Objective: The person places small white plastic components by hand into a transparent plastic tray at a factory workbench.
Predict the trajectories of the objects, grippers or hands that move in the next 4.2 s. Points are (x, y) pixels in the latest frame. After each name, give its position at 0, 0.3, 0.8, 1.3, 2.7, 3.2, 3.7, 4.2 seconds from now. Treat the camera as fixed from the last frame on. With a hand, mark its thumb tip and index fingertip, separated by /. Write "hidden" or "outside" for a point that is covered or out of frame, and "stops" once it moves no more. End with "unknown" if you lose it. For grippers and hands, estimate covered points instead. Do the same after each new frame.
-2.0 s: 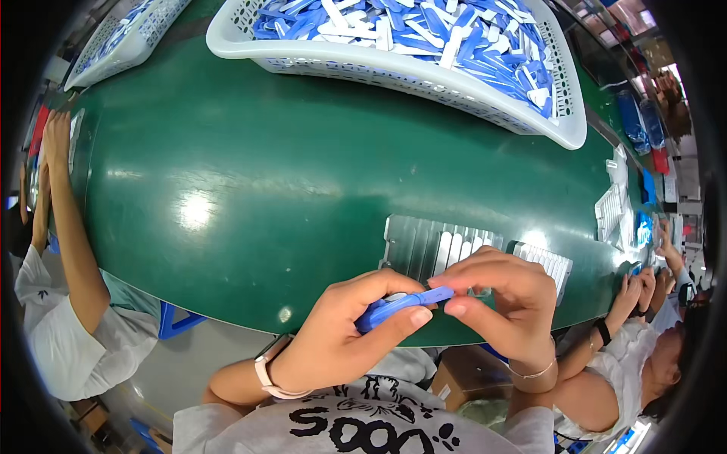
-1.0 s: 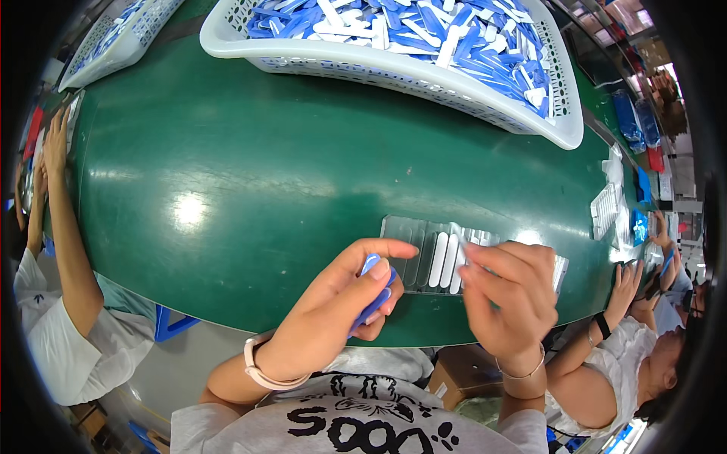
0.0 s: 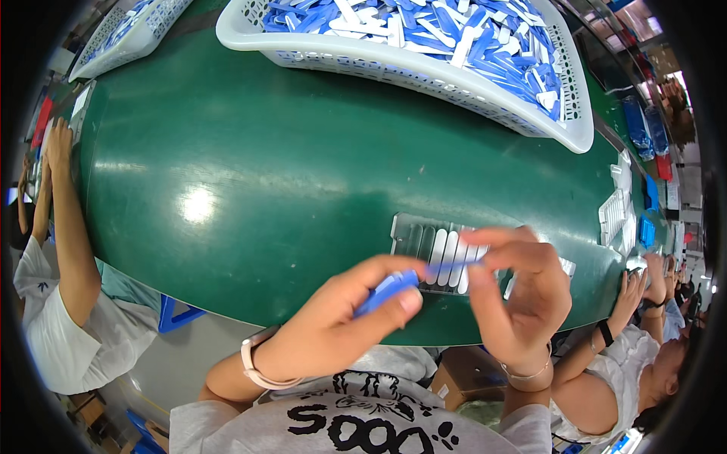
bunch of blue and white plastic pieces: (386, 292) (376, 279) (394, 301) (403, 304) (352, 278) (356, 280) (347, 268) (356, 282)
blue and white plastic piece: (452, 267) (433, 250) (423, 249) stops
blue and white plastic piece: hidden hidden hidden (425, 308) (422, 253) stops
left hand: (413, 299)/(427, 287) (387, 282)/(409, 250) (417, 309)/(423, 272) (415, 300)/(442, 285) (359, 283)/(380, 261) (364, 287)/(382, 264) (357, 271)/(370, 250) (364, 288)/(380, 272)
right hand: (458, 275)/(473, 265) (435, 285)/(433, 265) (460, 298)/(472, 273) (445, 291)/(452, 279) (417, 310)/(428, 269) (458, 308)/(469, 277) (524, 296)/(547, 235) (612, 242)/(628, 199)

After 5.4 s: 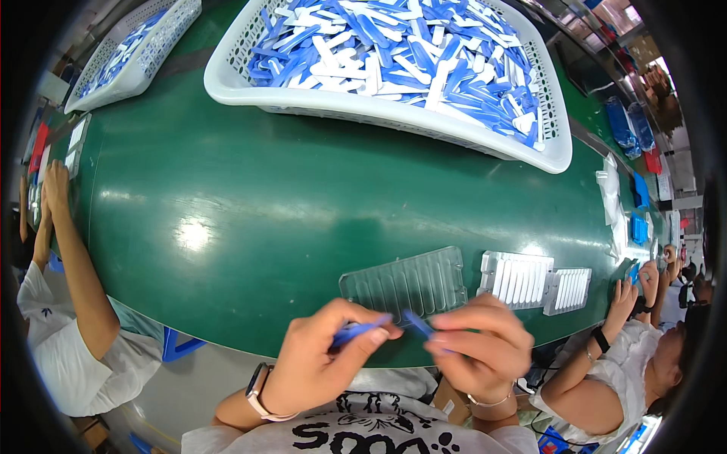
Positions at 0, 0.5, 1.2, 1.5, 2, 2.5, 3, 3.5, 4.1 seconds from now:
bunch of blue and white plastic pieces: (358, 330) (330, 322) (349, 337) (376, 359) (378, 355) (371, 356) (357, 339) (356, 354) (365, 334)
clear slotted plastic tray: (403, 286) (403, 286) (401, 314) stops
blue and white plastic piece: (420, 326) (453, 295) (442, 313) stops
blue and white plastic piece: hidden hidden (386, 321) (428, 359) (433, 314) stops
blue and white plastic piece: hidden hidden hidden hidden (392, 352) (408, 341) (423, 313) stops
blue and white plastic piece: hidden hidden hidden hidden hidden hidden (387, 321) (396, 335) (421, 324)
left hand: (383, 338)/(380, 325) (354, 317)/(347, 314) (382, 345)/(367, 347) (411, 384)/(404, 383) (400, 366)/(416, 350) (397, 359)/(414, 354) (377, 339)/(396, 340) (386, 353)/(397, 355) (380, 345)/(405, 345)
right hand: (422, 345)/(434, 333) (463, 318)/(459, 316) (449, 305)/(444, 279) (445, 365)/(444, 350) (435, 297)/(455, 283) (429, 338)/(428, 332) (424, 352)/(435, 336) (434, 346)/(441, 327) (441, 317)/(442, 307)

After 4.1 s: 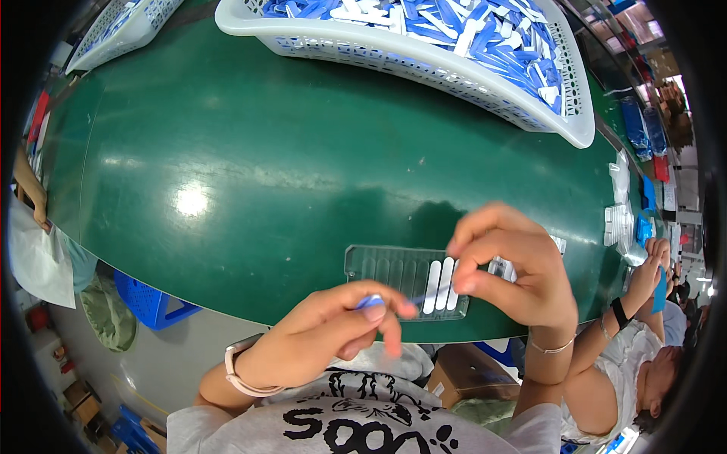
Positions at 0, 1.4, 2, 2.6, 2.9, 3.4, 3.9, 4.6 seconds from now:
bunch of blue and white plastic pieces: (369, 303) (362, 324) (353, 300) (325, 315) (314, 305) (314, 303) (367, 274) hidden
blue and white plastic piece: hidden (471, 282) (406, 281) (407, 288) stops
blue and white plastic piece: hidden hidden (380, 288) (458, 310) (389, 310) (397, 283) hidden hidden
left hand: (386, 316)/(412, 318) (395, 327)/(403, 331) (367, 300)/(397, 284) (369, 318)/(391, 306) (343, 301)/(370, 281) (347, 301)/(371, 286) (369, 282)/(403, 258) (422, 306)/(424, 319)
right hand: (456, 288)/(459, 277) (465, 286)/(482, 263) (419, 329)/(415, 311) (440, 306)/(448, 296) (403, 330)/(406, 314) (390, 339)/(410, 294) (415, 345)/(418, 291) (428, 318)/(449, 280)

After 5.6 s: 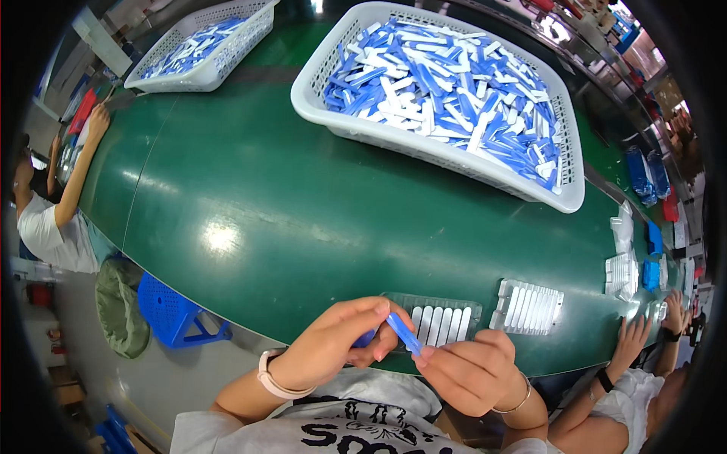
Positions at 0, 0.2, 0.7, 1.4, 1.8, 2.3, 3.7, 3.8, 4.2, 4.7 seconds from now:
bunch of blue and white plastic pieces: (365, 337) (364, 341) (359, 326) (344, 321) (360, 350) hidden hidden hidden hidden (367, 312)
clear slotted plastic tray: (432, 322) (432, 322) (432, 322) (432, 322) (432, 322) (432, 322) (427, 322) (425, 323) (429, 322) (467, 309)
blue and white plastic piece: (404, 334) (400, 341) (398, 335) (403, 323) (396, 316) stops
blue and white plastic piece: hidden hidden hidden (354, 311) (381, 346) (394, 354) (394, 315) stops
left hand: (384, 301)/(408, 331) (383, 306)/(405, 335) (385, 318)/(406, 328) (322, 270)/(383, 279) (340, 312)/(402, 295) (377, 320)/(399, 345) (406, 340)/(378, 280) (401, 334)/(372, 276) (412, 330)/(377, 273) (406, 321)/(382, 262)
right hand: (433, 364)/(426, 363) (425, 368)/(424, 370) (427, 348)/(424, 334) (400, 372)/(413, 347) (385, 370)/(396, 337) (412, 371)/(412, 376) (426, 330)/(436, 277) (425, 330)/(435, 275) (436, 365)/(447, 293) (462, 343)/(490, 280)

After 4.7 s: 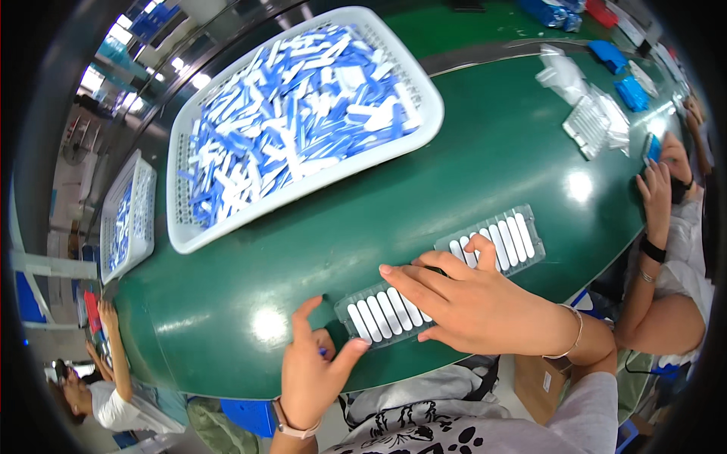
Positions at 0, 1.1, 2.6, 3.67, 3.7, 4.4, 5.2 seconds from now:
bunch of blue and white plastic pieces: (324, 352) (270, 317) hidden (409, 349) (410, 348) (355, 333) (376, 330)
clear slotted plastic tray: (392, 311) (465, 235) stops
clear slotted plastic tray: hidden (414, 313) (387, 311) stops
blue and white plastic piece: hidden hidden (397, 335) hidden hidden (422, 314) (422, 314)
blue and white plastic piece: hidden hidden hidden (397, 343) (398, 344) (406, 351) (417, 306)
left hand: (364, 341)/(315, 304) (271, 317)/(287, 311) (372, 333)/(392, 353) (417, 360)/(432, 326) (422, 361)/(439, 328) (372, 329)/(399, 331) (376, 339)/(408, 331)
right hand: (428, 333)/(397, 271) (446, 328)/(390, 281) (436, 339)/(435, 334) (428, 352)/(407, 326) (428, 359)/(406, 332) (434, 369)/(424, 374) (429, 299)/(429, 284)

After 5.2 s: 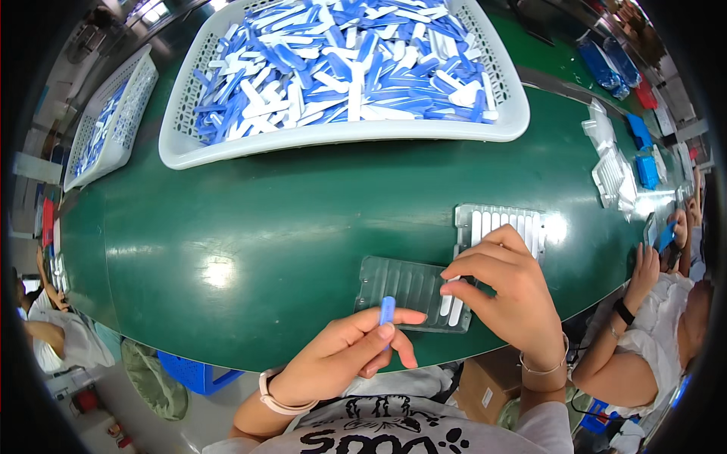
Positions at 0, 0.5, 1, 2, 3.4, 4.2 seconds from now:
bunch of blue and white plastic pieces: (387, 312) (383, 347) (386, 323) (362, 332) hidden hidden
blue and white plastic piece: hidden (418, 333) (436, 293) stops
left hand: (389, 323)/(419, 319) (410, 348)/(423, 356) (388, 347)/(405, 284) (323, 309)/(385, 289) (271, 129)/(253, 85) (281, 138)/(267, 93)
right hand: (451, 291)/(457, 275) (446, 324)/(450, 288) (442, 336)/(439, 321) (437, 286)/(439, 263) (412, 326)/(417, 312) (410, 329)/(417, 318)

